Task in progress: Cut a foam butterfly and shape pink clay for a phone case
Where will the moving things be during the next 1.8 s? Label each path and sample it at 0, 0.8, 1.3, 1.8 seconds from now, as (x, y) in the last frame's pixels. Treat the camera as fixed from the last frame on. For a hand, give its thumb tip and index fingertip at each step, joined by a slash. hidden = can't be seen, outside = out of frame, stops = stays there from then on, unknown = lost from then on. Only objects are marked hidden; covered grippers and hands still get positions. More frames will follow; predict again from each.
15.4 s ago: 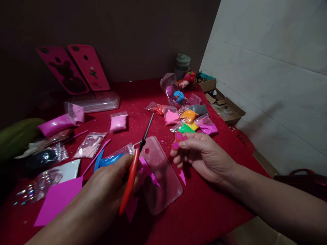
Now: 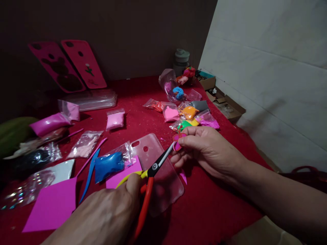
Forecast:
scissors with red and yellow handles: hidden hidden (114, 145) (127, 149)
pink foam butterfly: (178, 142) (180, 139) (161, 171) (152, 188)
right hand: (176, 145)/(180, 147) (178, 140)/(184, 141) (157, 172)/(165, 164) (153, 181)/(157, 177)

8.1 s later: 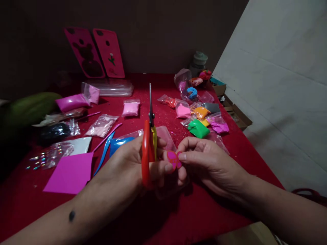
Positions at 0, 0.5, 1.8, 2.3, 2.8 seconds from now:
left hand: (188, 176)/(171, 155) (183, 166)/(169, 157) (176, 156)/(169, 154) (177, 154)/(166, 145) (173, 154)/(165, 147)
right hand: (176, 157)/(181, 156) (178, 146)/(176, 164) (176, 159)/(177, 160) (175, 164)/(175, 164) (175, 165)/(176, 162)

